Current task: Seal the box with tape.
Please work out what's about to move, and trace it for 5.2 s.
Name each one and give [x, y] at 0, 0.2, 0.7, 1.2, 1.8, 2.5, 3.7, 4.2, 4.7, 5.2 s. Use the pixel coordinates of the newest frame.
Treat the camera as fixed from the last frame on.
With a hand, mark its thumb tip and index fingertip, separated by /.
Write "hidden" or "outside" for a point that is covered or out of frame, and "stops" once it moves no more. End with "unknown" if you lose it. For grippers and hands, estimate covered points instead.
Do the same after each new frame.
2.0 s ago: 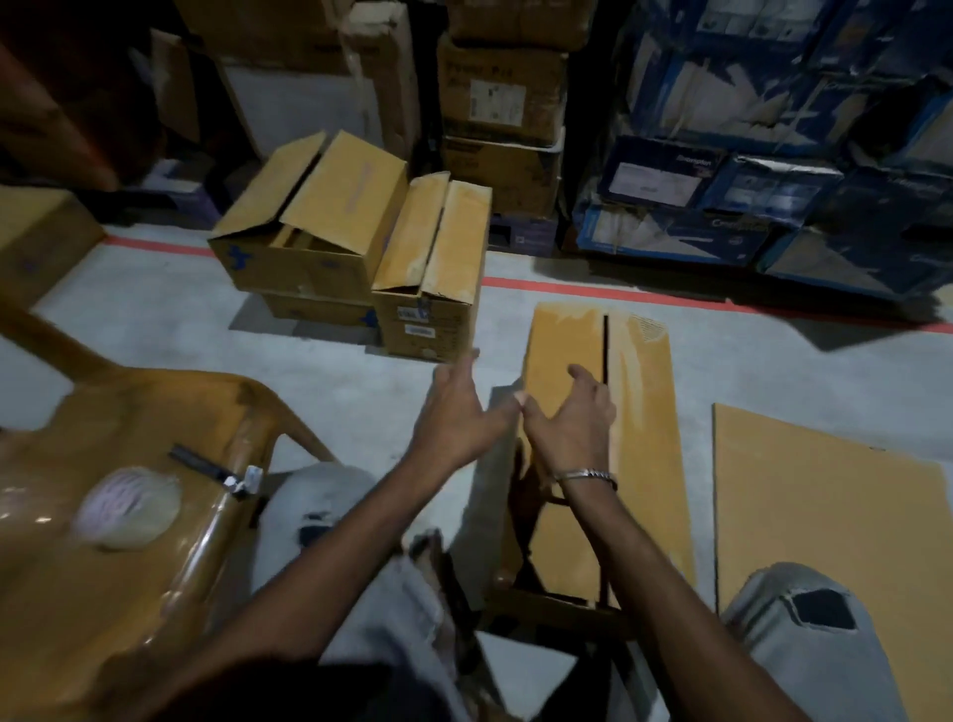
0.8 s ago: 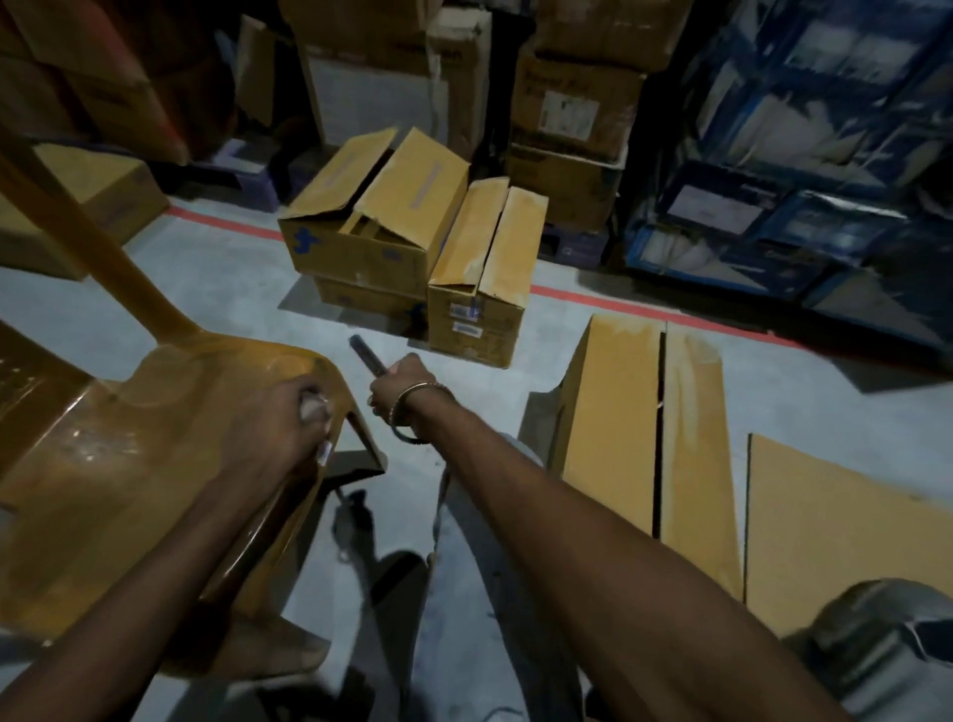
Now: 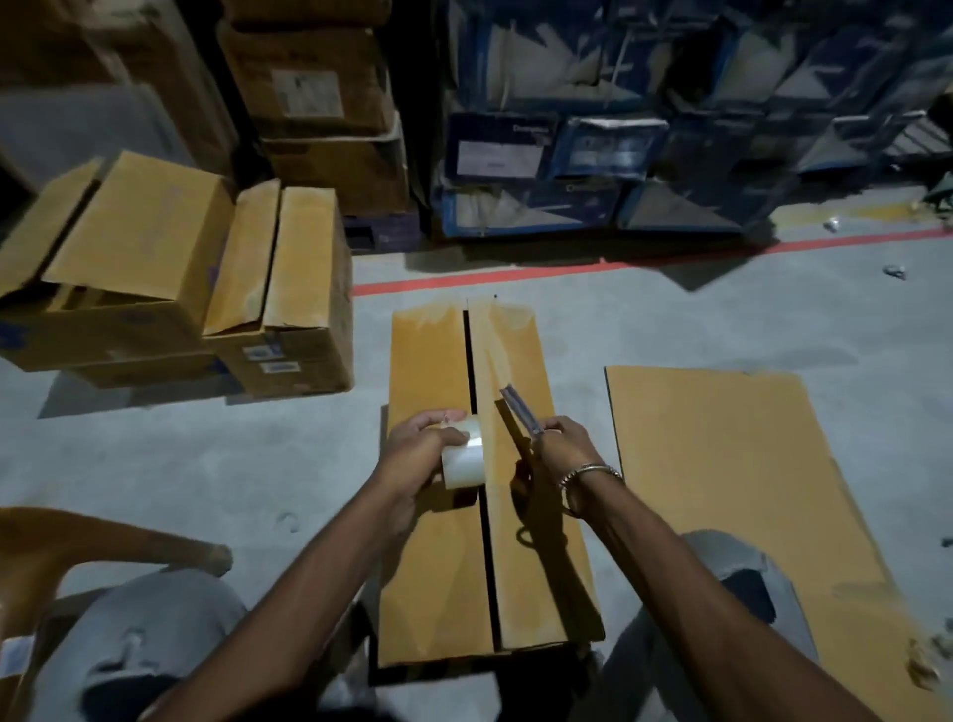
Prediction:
roll of clear packing tape: [463, 453] [481, 466] [484, 467] [485, 470] [489, 459] [479, 427] [481, 417] stops
metal utility knife: [523, 414] [512, 421] [522, 421] [524, 452] stops
left hand: [464, 437]/[467, 417] [488, 459]/[487, 432] [495, 458]/[487, 432] [494, 456]/[477, 426] [500, 449]/[472, 438] [484, 426]/[492, 428] [494, 425]/[490, 421] unknown
right hand: [541, 445]/[531, 433] [533, 441]/[531, 436] [529, 445]/[539, 439] [478, 429]/[482, 425] [485, 423]/[484, 424] [472, 388]/[474, 395] [460, 289]/[464, 289] unknown

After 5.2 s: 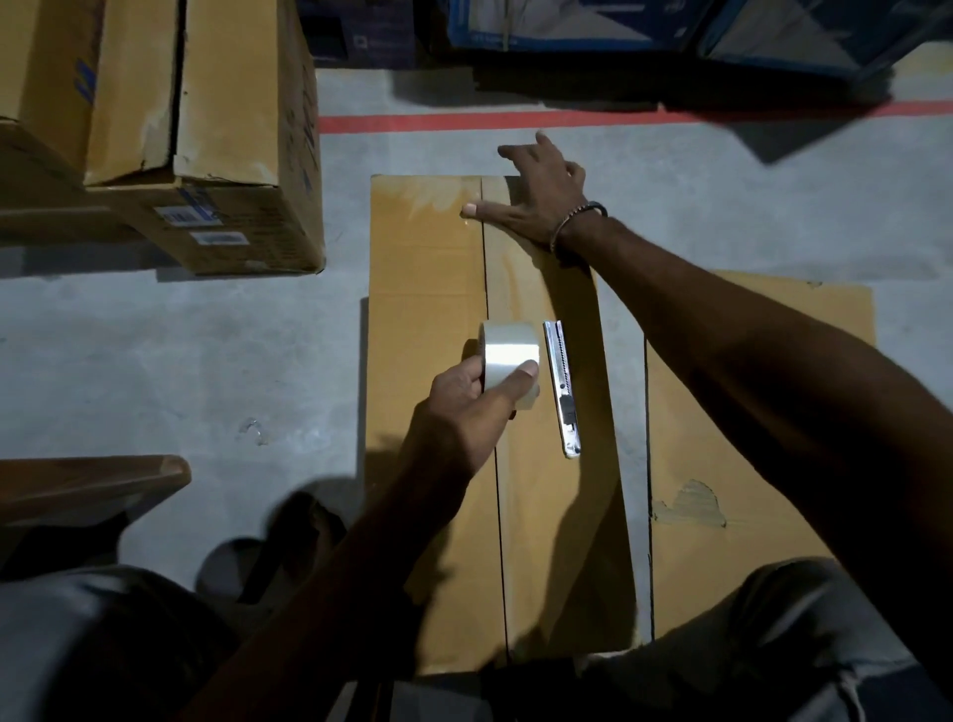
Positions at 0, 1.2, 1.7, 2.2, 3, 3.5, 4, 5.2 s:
roll of clear packing tape: [509, 362] [512, 431] [505, 497] [517, 606] [518, 619] outside outside [494, 685]
left hand: [527, 362]/[515, 357] [533, 426]/[523, 414] [534, 501]/[513, 486] [539, 630]/[522, 607] [556, 636]/[530, 595] [537, 702]/outside outside [516, 661]/[494, 651]
right hand: [469, 208]/[504, 156] [485, 339]/[513, 250] [475, 371]/[505, 296] [477, 374]/[507, 279] [496, 502]/[489, 422] [487, 501]/[487, 421] [487, 507]/[487, 423] [473, 497]/[482, 412]

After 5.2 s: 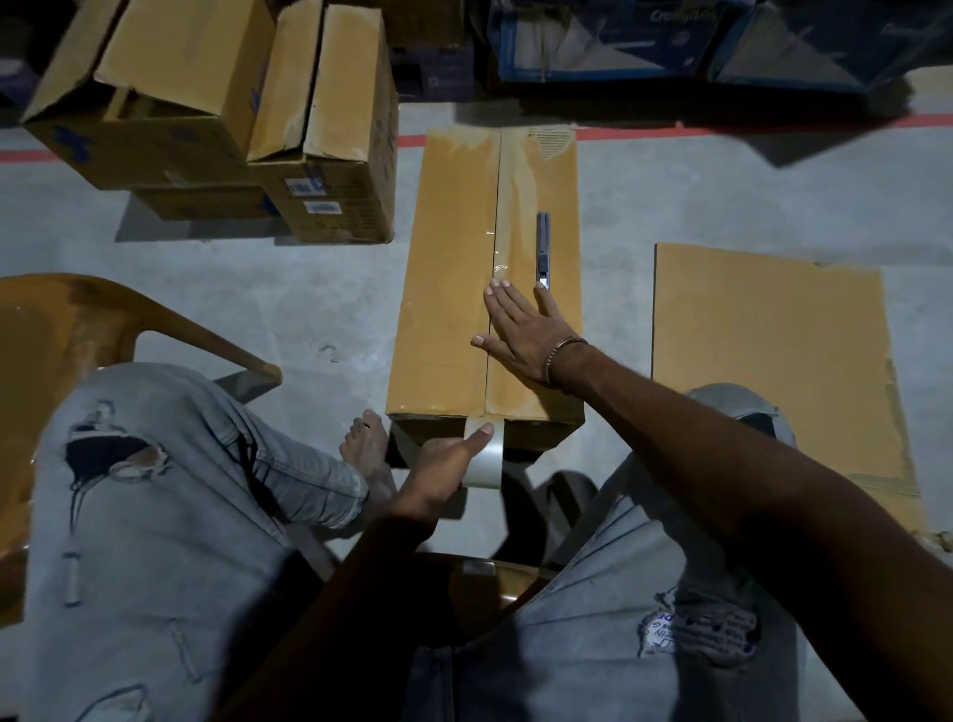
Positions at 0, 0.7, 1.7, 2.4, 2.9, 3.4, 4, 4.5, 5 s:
roll of clear packing tape: [482, 456] [478, 467] [475, 479] [476, 490] stops
metal utility knife: [542, 249] [542, 249] [542, 249] [539, 239] [513, 317] [512, 420] [489, 426] [488, 443] [488, 448]
left hand: [495, 417]/[487, 453] [491, 433]/[489, 474] [479, 450]/[473, 464] [473, 453]/[476, 451] stops
right hand: [478, 334]/[492, 289] [479, 332]/[492, 288] [473, 384]/[484, 336] [538, 264]/[553, 255] [532, 357]/[529, 340] [550, 440]/[532, 433] [531, 448]/[520, 423] [530, 456]/[517, 428] [534, 461]/[521, 430]

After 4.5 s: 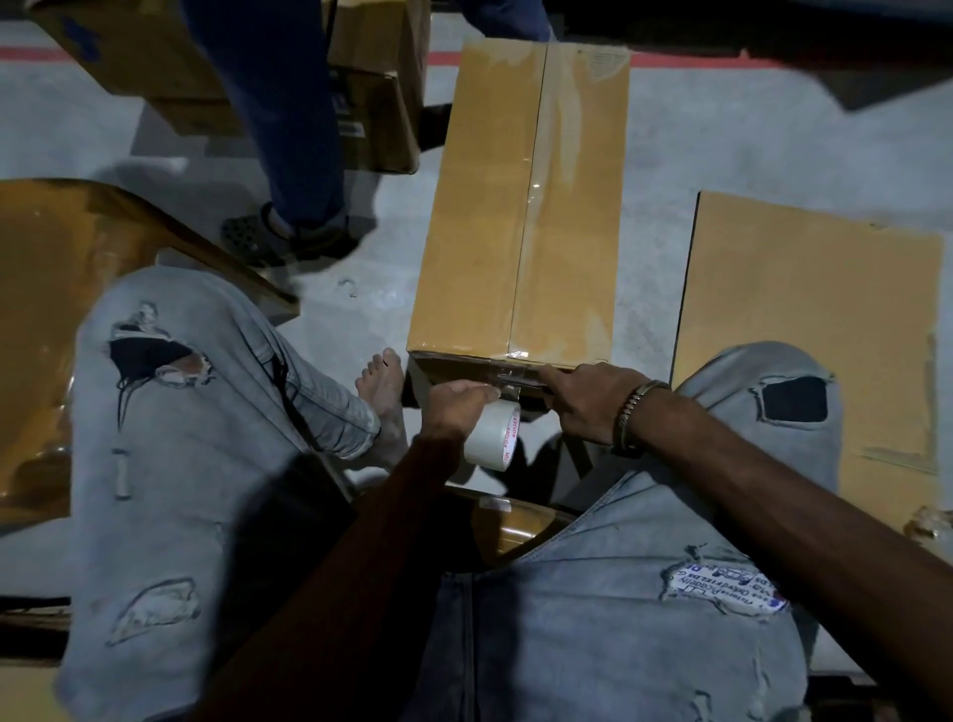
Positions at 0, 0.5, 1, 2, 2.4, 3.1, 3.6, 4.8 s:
roll of clear packing tape: [494, 435] [491, 433] [492, 434] [463, 441] [461, 432] [463, 358] [499, 350] [354, 339]
metal utility knife: [518, 381] [517, 384] [530, 376] [500, 315] [496, 325] [572, 263] [578, 290] [698, 353]
left hand: [496, 393]/[496, 396] [497, 391]/[499, 394] [500, 391]/[500, 396] [468, 381]/[462, 370] [459, 383]/[459, 380] [487, 351]/[493, 325] [517, 354]/[524, 316] [404, 348]/[360, 333]
right hand: [552, 401]/[541, 373] [557, 406]/[545, 375] [558, 401]/[562, 378] [497, 367]/[532, 325] [501, 381]/[530, 325] [517, 308]/[553, 299] [522, 346]/[563, 337] [615, 378]/[631, 380]

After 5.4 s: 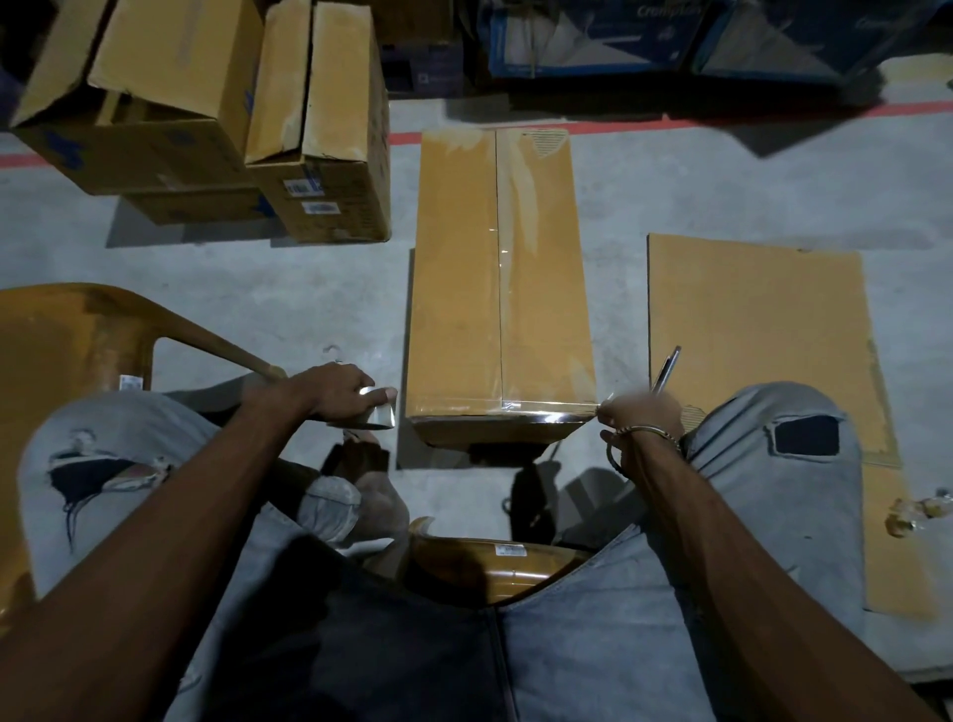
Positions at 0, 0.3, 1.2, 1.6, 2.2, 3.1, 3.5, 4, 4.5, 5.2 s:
roll of clear packing tape: [365, 409] [371, 410] [373, 412] [375, 412] [376, 413] [423, 403] [416, 405] [405, 410] stops
metal utility knife: [666, 372] [679, 377] [665, 374] [428, 350] [502, 362] [659, 313] [635, 315] [625, 319] [531, 387] [511, 402]
long brown cardboard box: [499, 280] [499, 280] [499, 280] [499, 280] [499, 280] [515, 262] stops
left hand: [397, 392]/[357, 412] [411, 400]/[367, 416] [405, 402]/[361, 419] [405, 403]/[362, 419] [406, 404]/[357, 415] [436, 391]/[417, 402] [441, 394]/[423, 397] [434, 397]/[413, 394] [436, 398]/[436, 388] [436, 394]/[435, 393]
right hand: [605, 413]/[626, 405] [624, 411]/[641, 405] [613, 392]/[631, 387] [421, 412]/[438, 383] [531, 406]/[533, 373] [624, 351]/[647, 346] [619, 364]/[636, 352] [572, 348]/[589, 349] [510, 392]/[494, 379] [505, 435]/[487, 413]

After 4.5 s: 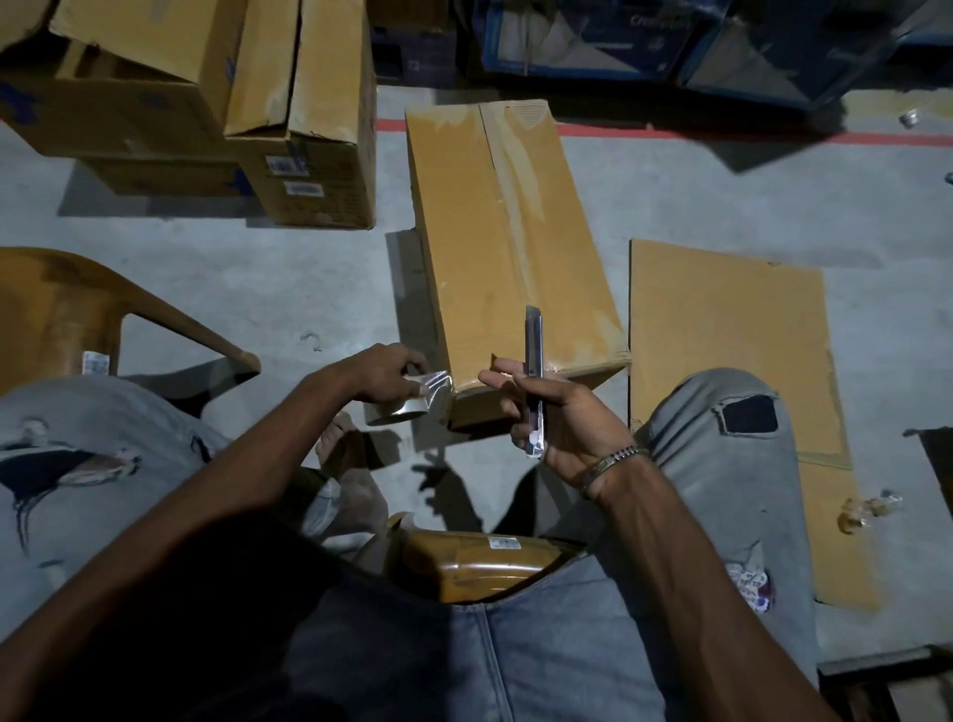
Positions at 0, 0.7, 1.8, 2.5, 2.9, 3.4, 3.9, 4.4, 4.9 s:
roll of clear packing tape: [398, 399] [395, 399] [394, 407] [395, 402] [394, 399] [367, 369] [369, 361] [365, 364] [370, 376]
metal utility knife: [533, 380] [510, 395] [445, 402] [444, 397] [443, 404] [482, 354] [472, 340] [465, 350] [465, 350]
left hand: [428, 389]/[427, 379] [428, 385]/[427, 384] [429, 385]/[429, 384] [428, 378]/[430, 382] [428, 376]/[429, 381] [400, 346]/[397, 347] [399, 332]/[395, 333] [397, 335]/[390, 340] [403, 347]/[397, 350]
right hand: [512, 383]/[494, 370] [504, 428]/[485, 406] [440, 423]/[455, 426] [443, 429]/[459, 416] [445, 446]/[461, 429] [485, 385]/[493, 383] [442, 370]/[494, 364] [440, 392]/[490, 360] [443, 369]/[491, 359]

